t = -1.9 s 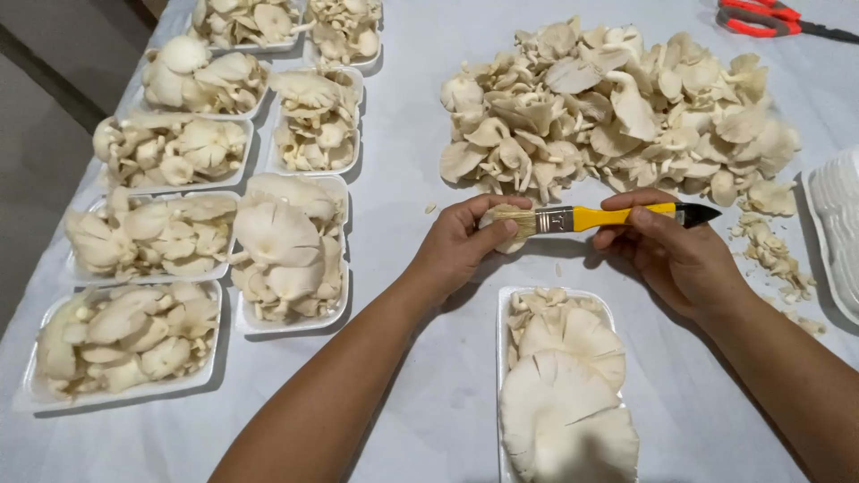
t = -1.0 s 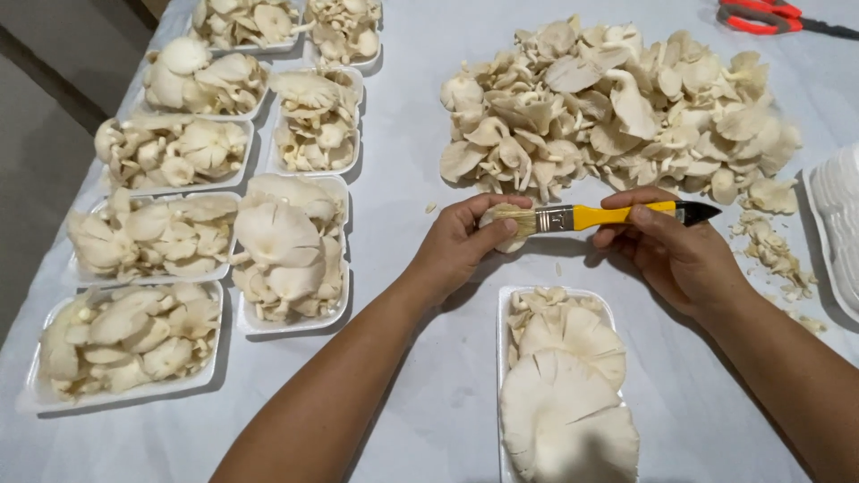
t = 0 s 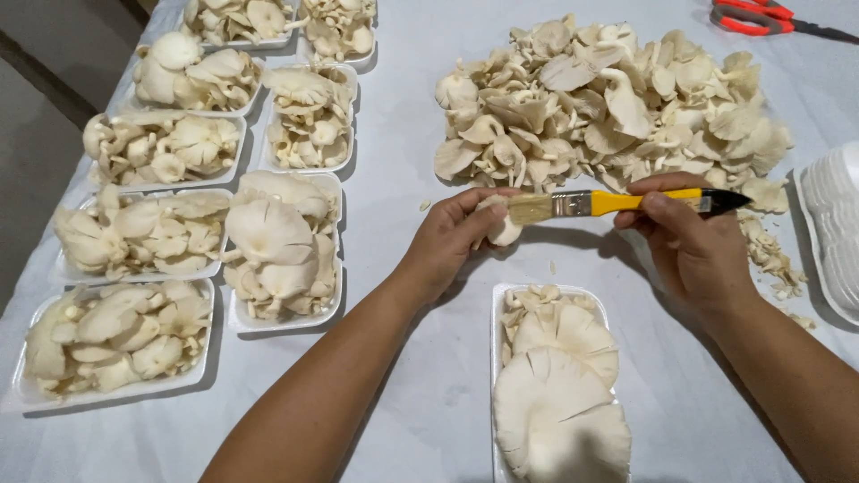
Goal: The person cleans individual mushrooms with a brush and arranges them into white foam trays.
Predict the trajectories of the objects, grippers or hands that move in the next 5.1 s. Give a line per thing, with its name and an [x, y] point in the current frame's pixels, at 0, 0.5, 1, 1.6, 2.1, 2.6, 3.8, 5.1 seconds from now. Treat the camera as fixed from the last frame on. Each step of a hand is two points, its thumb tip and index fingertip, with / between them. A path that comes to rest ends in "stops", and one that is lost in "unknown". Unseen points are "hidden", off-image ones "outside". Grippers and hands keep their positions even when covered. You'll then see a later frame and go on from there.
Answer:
yellow-handled brush: [625, 203] [598, 230] [613, 217] [648, 187] [658, 182] [645, 188] [640, 193] [641, 194]
small round-capped oyster mushroom: [501, 221] [498, 218] [500, 221] [504, 228] [512, 229] [571, 300] [525, 333] [505, 369]
left hand: [504, 208]/[519, 196] [475, 180]/[518, 193] [463, 176]/[521, 196] [466, 180]/[526, 199] [513, 230]/[529, 208] [554, 292]/[574, 273] [506, 314]/[529, 316] [463, 262]/[474, 283]
right hand: [647, 200]/[640, 190] [617, 227]/[600, 218] [635, 223]/[616, 214] [677, 187]/[666, 179] [681, 181]/[674, 173] [665, 185]/[659, 177] stops

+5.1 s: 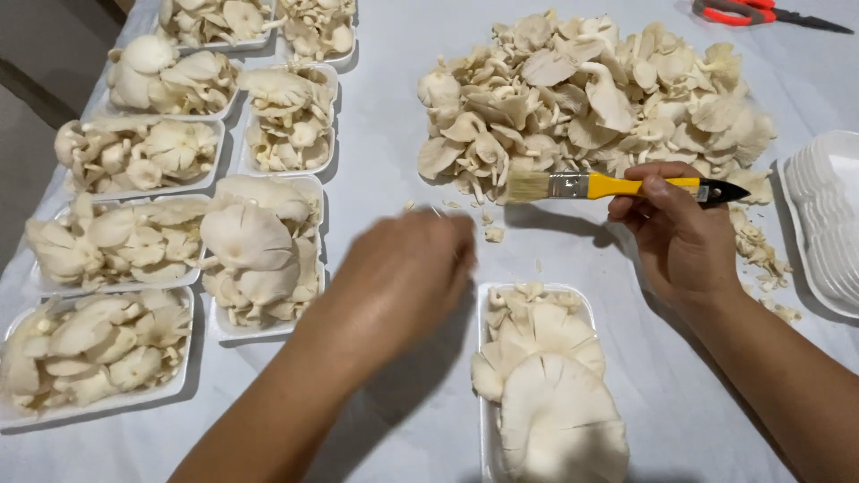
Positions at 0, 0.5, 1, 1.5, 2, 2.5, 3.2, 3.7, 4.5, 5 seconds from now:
yellow-handled brush: [624, 189] [630, 186] [631, 186] [630, 186] [633, 184] [643, 179] [657, 166] [650, 172] [619, 187] [646, 172]
tiny mushroom fragment: [493, 232] [512, 250] [531, 266] [549, 282] hidden hidden hidden hidden hidden hidden
tiny stemmed oyster mushroom: hidden hidden hidden hidden hidden hidden hidden [487, 167] [497, 185] [495, 197]
left hand: [444, 263]/[456, 284] [496, 233]/[507, 214] [468, 242]/[485, 245] [542, 271]/[555, 269] [592, 321]/[541, 335] [502, 209]/[475, 139] [521, 188]/[528, 150] [470, 175]/[479, 164] [481, 183]/[487, 169] [480, 198]/[495, 169]
right hand: [645, 183]/[641, 176] [654, 178]/[649, 174] [651, 177]/[650, 176] [649, 178]/[647, 175] [656, 176]/[655, 174] [662, 172]/[659, 170] [683, 160]/[669, 156] [675, 166]/[661, 163] [647, 189]/[626, 177] [674, 173]/[659, 164]

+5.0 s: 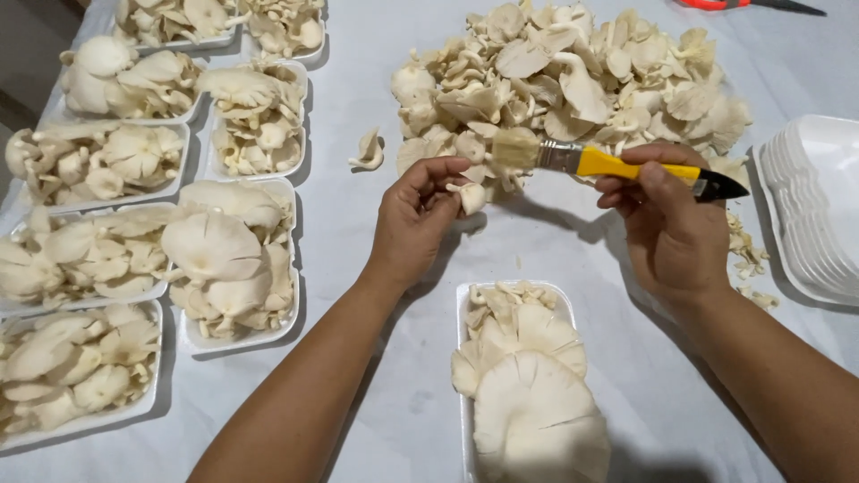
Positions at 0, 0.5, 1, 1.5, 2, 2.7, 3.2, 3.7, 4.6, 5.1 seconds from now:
yellow-handled brush: [617, 166] [576, 196] [606, 178] [604, 179] [604, 180] [596, 181] [604, 176] [627, 162] [617, 165] [616, 167]
tiny stemmed oyster mushroom: [468, 196] [462, 199] [556, 277] hidden hidden hidden hidden hidden hidden hidden
small pale oyster mushroom: hidden hidden [466, 177] [466, 177] [469, 182] [470, 190] [467, 177] [519, 238] [539, 298] hidden
left hand: [453, 198]/[467, 167] [461, 202]/[466, 174] [561, 271]/[574, 268] [590, 312]/[548, 321] [455, 203]/[460, 179] [458, 201]/[474, 173] [449, 197]/[467, 174] [535, 246]/[538, 225] [525, 292]/[523, 306] [597, 323]/[489, 321]
right hand: [645, 167]/[631, 158] [600, 197]/[587, 185] [622, 171]/[619, 166] [622, 172]/[619, 168] [621, 174]/[618, 166] [622, 176]/[611, 168] [633, 173]/[620, 167] [654, 153]/[643, 152] [640, 159]/[632, 156] [640, 158]/[630, 155]

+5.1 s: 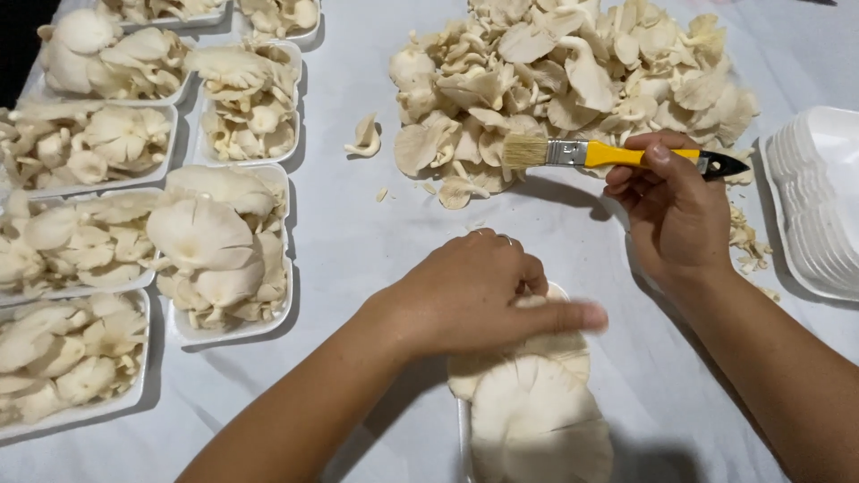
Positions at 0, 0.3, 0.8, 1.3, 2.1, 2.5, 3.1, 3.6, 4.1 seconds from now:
yellow-handled brush: [624, 157] [625, 157] [621, 160] [579, 182] [608, 166] [611, 164] [605, 166] stops
small flat oyster mushroom: [459, 192] [459, 192] [472, 189] [464, 179] [467, 184] [560, 295] hidden hidden hidden
left hand: [605, 318]/[492, 315] [609, 339]/[537, 305] [461, 193]/[471, 173] [452, 183]/[474, 155] [459, 177]/[475, 158] [543, 280]/[576, 281] [570, 391]/[548, 313] [565, 398]/[546, 319] [506, 178]/[483, 83]
right hand: [650, 148]/[638, 145] [647, 149]/[641, 148] [645, 153]/[636, 149] [610, 182]/[592, 171] [632, 161]/[623, 157] [635, 158]/[625, 153] [628, 158]/[618, 154] stops

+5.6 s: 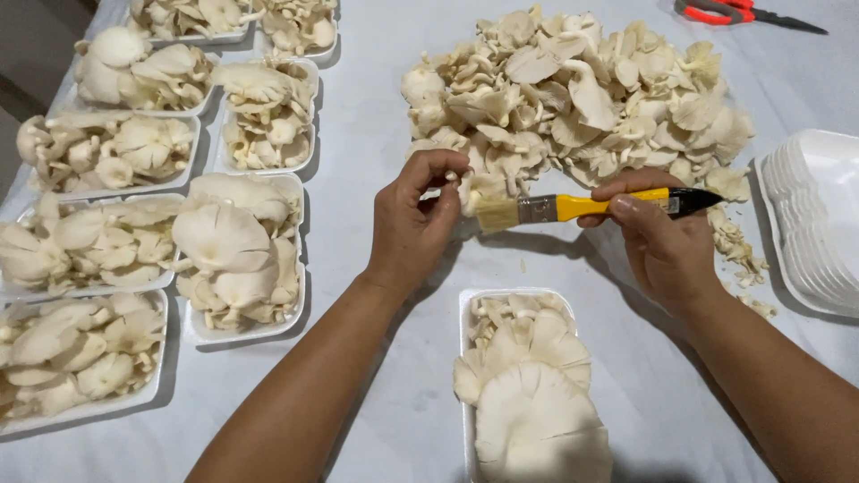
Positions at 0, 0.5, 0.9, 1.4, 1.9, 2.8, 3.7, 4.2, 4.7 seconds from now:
yellow-handled brush: [597, 205] [601, 202] [606, 194] [597, 196] [602, 194] [609, 204] [601, 190] [610, 191] [614, 192]
curved-stem oyster mushroom: [475, 193] [486, 200] [483, 201] [481, 204] [484, 205] [482, 191] [482, 197] [534, 194] [550, 200]
left hand: [450, 189]/[464, 166] [460, 200]/[483, 181] [458, 201]/[482, 181] [458, 203]/[481, 182] [461, 207]/[485, 188] [449, 193]/[469, 176] [458, 197]/[474, 176] [508, 201]/[523, 193] [540, 356]/[548, 359]
right hand: [615, 203]/[606, 193] [618, 191]/[610, 186] [631, 186]/[617, 182] [619, 191]/[605, 187] [622, 188]/[613, 183] [621, 192]/[616, 189] [626, 183]/[613, 178] [628, 180]/[621, 177] [631, 179]/[627, 178]

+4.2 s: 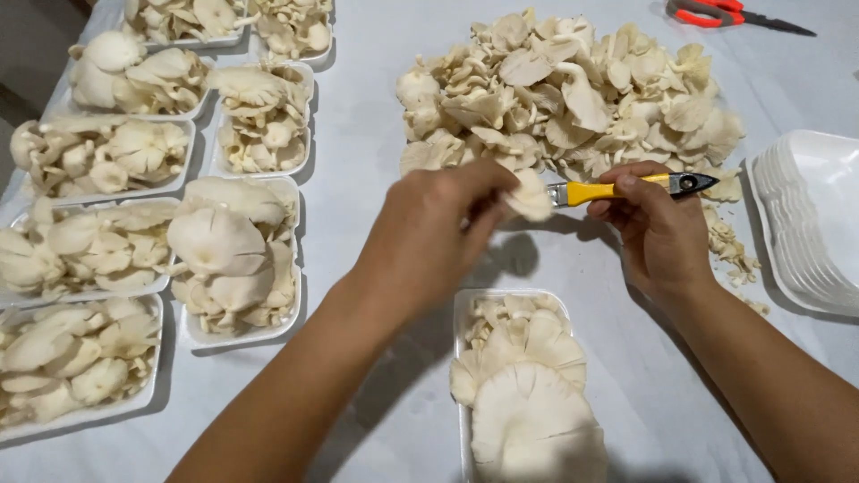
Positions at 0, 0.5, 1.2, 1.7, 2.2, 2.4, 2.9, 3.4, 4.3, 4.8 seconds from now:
yellow-handled brush: [604, 192] [607, 193] [680, 205] [680, 233] [652, 281] [637, 338] [587, 356] [702, 243] [605, 202] [592, 200]
curved-stem oyster mushroom: [528, 196] [544, 202] [578, 213] [609, 246] [570, 320] [554, 364] hidden hidden hidden hidden
large flat oyster mushroom cap: [536, 427] [536, 427] [536, 427] [536, 427] [560, 435] [563, 452] [547, 421] [528, 432] stops
left hand: [502, 203]/[516, 194] [535, 357]/[544, 360] [547, 236]/[557, 283] [584, 265]/[601, 243] [527, 444]/[541, 388] [525, 469]/[537, 428] [502, 415]/[510, 407] [501, 440]/[485, 399] [445, 207]/[445, 189] [435, 172]/[432, 167]
right hand: [621, 181]/[615, 178] [624, 180]/[620, 179] [728, 170]/[690, 188] [629, 226]/[626, 210] [592, 310]/[576, 295] [571, 346]/[554, 341] [537, 356]/[510, 347] [761, 193]/[691, 192] [643, 166]/[608, 185] [625, 175]/[587, 190]

